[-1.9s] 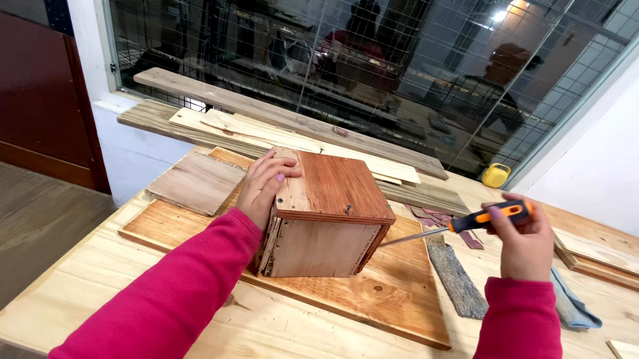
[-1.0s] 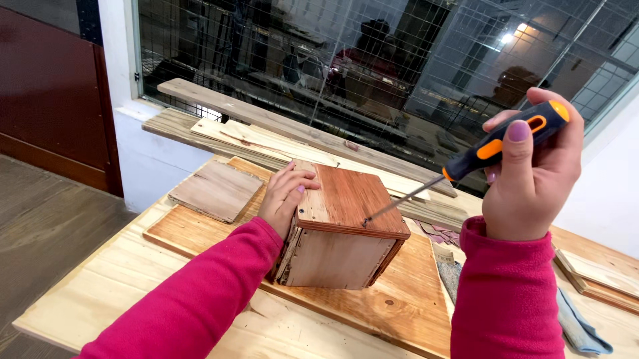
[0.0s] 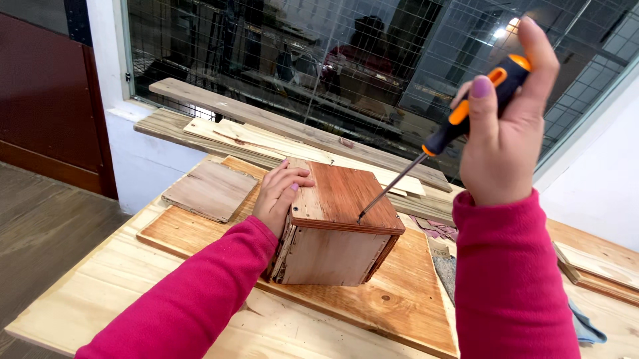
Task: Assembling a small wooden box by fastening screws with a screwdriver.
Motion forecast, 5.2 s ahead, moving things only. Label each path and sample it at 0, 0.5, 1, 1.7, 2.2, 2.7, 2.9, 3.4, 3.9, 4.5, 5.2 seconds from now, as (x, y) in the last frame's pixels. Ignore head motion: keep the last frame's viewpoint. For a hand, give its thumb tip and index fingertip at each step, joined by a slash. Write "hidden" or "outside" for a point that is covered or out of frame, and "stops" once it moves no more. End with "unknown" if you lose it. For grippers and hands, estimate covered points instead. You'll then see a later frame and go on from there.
black and orange screwdriver: (431, 148) (416, 135) (416, 134) (414, 135) (428, 139) (429, 137) (422, 134) (418, 134) (429, 140) (389, 205) (422, 208)
small metal screw: (360, 216) (361, 217) (361, 217) (361, 217) (361, 218) (361, 218) (362, 218) (362, 218) (362, 218) (376, 219) (388, 220)
right hand: (484, 70)/(523, 28) (442, 51)/(459, 54) (477, 50)/(448, 29) (441, 72)/(468, 28) (489, 60)/(485, 62) (501, 68)/(479, 74) (494, 73)/(446, 58) (486, 81)/(428, 67) (493, 92)/(451, 69) (359, 218)/(377, 222) (391, 219)/(401, 219)

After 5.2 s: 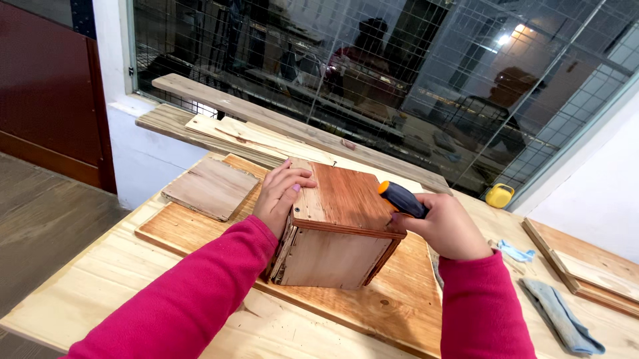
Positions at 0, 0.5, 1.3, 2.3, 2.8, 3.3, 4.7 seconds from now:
black and orange screwdriver: (424, 211) (422, 220) (411, 229) (490, 181) (479, 178) (472, 153) (471, 154)
left hand: (296, 185)/(315, 185) (296, 185)/(315, 185) (296, 184)/(315, 185) (297, 186)/(315, 187) (297, 185)/(315, 187) (297, 186)/(315, 188) (611, 62)/(596, 112)
right hand: (393, 222)/(403, 222) (391, 227)/(402, 226) (382, 225)/(401, 228) (577, 148)/(540, 133) (563, 141)/(526, 128) (533, 121)/(492, 104) (444, 180)/(429, 168)

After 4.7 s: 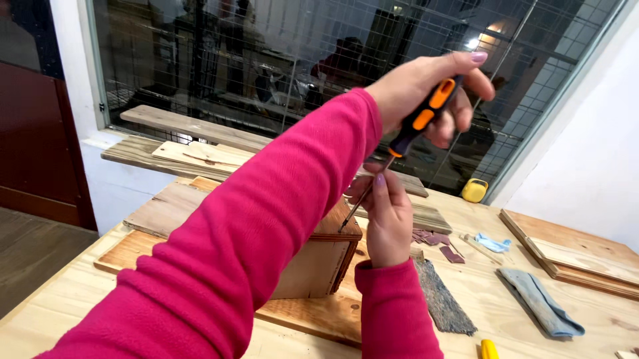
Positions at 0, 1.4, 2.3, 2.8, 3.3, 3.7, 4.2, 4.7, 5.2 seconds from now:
black and orange screwdriver: (396, 151) (374, 138) (383, 144) (353, 143) (325, 130) (328, 135) (292, 126) (304, 130) (298, 126)
small wooden box: (305, 237) (305, 237) (305, 237) (290, 241) (257, 247) (241, 246) stops
small metal screw: (340, 229) (340, 230) (342, 231) (328, 229) (297, 227) (273, 232) stops
left hand: (482, 54)/(492, 99) (422, 35)/(421, 71) (456, 46)/(431, 78) (394, 41)/(404, 49) (373, 28)/(396, 51) (391, 35)/(383, 68) (315, 7)/(337, 27) (353, 36)/(352, 40) (332, 34)/(350, 27)
right hand: (380, 178)/(368, 169) (337, 243)/(334, 221) (337, 245)/(334, 220) (318, 253)/(323, 200) (281, 251)/(296, 201) (253, 253)/(285, 208) stops

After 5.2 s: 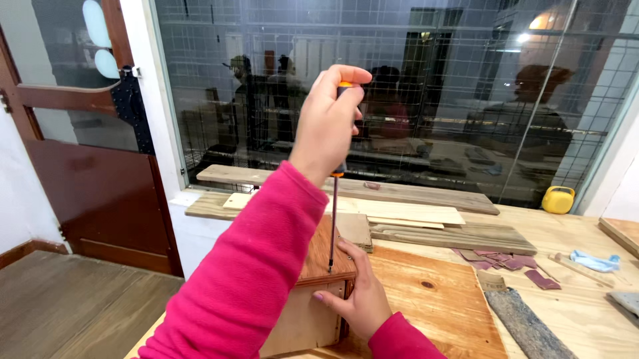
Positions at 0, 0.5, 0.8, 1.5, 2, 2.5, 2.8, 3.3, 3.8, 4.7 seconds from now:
black and orange screwdriver: (337, 173) (344, 170) (344, 192) (340, 176) (336, 177) (346, 180) (339, 200) (330, 203) (336, 189) (344, 184)
small metal screw: (329, 269) (330, 270) (326, 273) (327, 272) (325, 271) (324, 274) (311, 274) (311, 274) (318, 272) (322, 271)
left hand: (355, 92)/(370, 82) (364, 90)/(376, 72) (376, 91)/(380, 125) (376, 89)/(387, 93) (363, 82)/(372, 76) (383, 78)/(396, 100) (388, 99)/(382, 134) (375, 96)/(357, 137) (379, 69)/(372, 113) (385, 83)/(411, 84)

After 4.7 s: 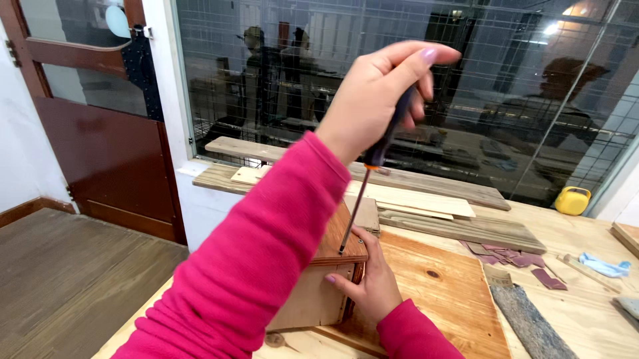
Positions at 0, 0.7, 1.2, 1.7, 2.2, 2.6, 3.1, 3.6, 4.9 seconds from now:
black and orange screwdriver: (371, 165) (358, 189) (376, 196) (364, 186) (370, 193) (366, 172) (353, 167) (367, 177) (365, 173)
left hand: (432, 55)/(459, 59) (419, 74)/(400, 128) (451, 118)/(467, 138) (436, 71)/(424, 126) (480, 88)/(430, 135) (438, 52)/(410, 91) (407, 37)/(392, 83) (445, 59)/(430, 101) (431, 69)/(410, 89)

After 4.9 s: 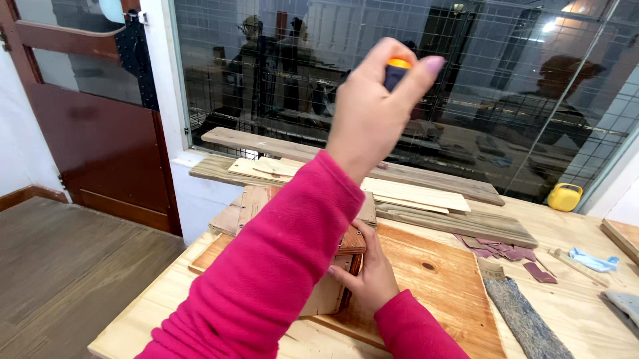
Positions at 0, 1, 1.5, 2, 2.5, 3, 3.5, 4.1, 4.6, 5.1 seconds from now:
black and orange screwdriver: (367, 165) (373, 170) (384, 170) (451, 289) (384, 277) (420, 237) (480, 265) (418, 241) (431, 241) (441, 261)
small wooden box: (309, 253) (309, 253) (309, 253) (309, 253) (298, 249) (352, 253) (359, 263) (327, 242) stops
left hand: (436, 61)/(414, 81) (453, 70)/(425, 96) (487, 134)/(465, 148) (462, 309)/(482, 264) (258, 182)/(269, 194) (336, 303)/(305, 253) (311, 211)/(304, 197) (261, 202)/(271, 212) (280, 218)/(294, 219) (306, 236)/(301, 229)
right hand: (329, 266)/(351, 220) (328, 266)/(351, 221) (360, 246)/(375, 204) (406, 239)/(414, 239) (356, 285)/(346, 278) (399, 234)/(396, 224) (452, 268)/(455, 280) (397, 239)/(391, 224) (411, 230)/(402, 226) (428, 237)/(441, 262)

